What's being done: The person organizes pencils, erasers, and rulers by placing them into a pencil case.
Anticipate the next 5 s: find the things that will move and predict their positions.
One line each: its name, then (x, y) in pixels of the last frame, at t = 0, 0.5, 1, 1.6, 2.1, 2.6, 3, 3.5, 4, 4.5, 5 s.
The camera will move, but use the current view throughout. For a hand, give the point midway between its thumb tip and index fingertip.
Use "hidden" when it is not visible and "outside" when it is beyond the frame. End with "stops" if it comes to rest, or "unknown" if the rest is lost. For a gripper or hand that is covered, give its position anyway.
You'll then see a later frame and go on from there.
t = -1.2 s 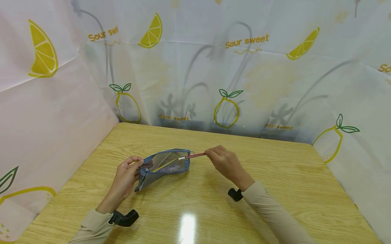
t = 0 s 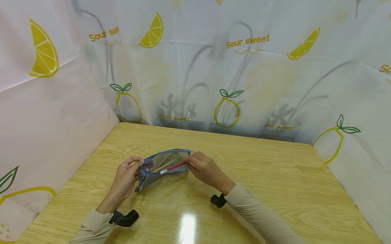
red pencil: (176, 166) (176, 163) (169, 164) (164, 167) (162, 166) (164, 169) (165, 169) (165, 169) (163, 167) (163, 166) (164, 163)
right hand: (181, 165) (177, 164) (172, 164) (168, 166) (167, 165) (166, 166) (166, 167) (164, 167) (163, 166) (164, 165) (173, 159)

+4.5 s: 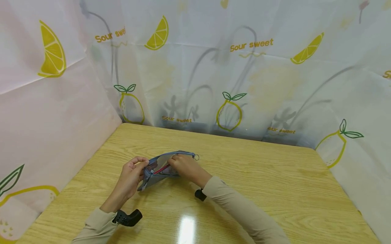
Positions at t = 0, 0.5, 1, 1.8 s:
blue mesh pencil case: (166, 167) (165, 166) (168, 160) (178, 163)
red pencil: (166, 167) (167, 164) (169, 158) hidden
left hand: (145, 162) (143, 159) (145, 153) (159, 163)
right hand: (167, 166) (176, 160) (204, 158) (241, 166)

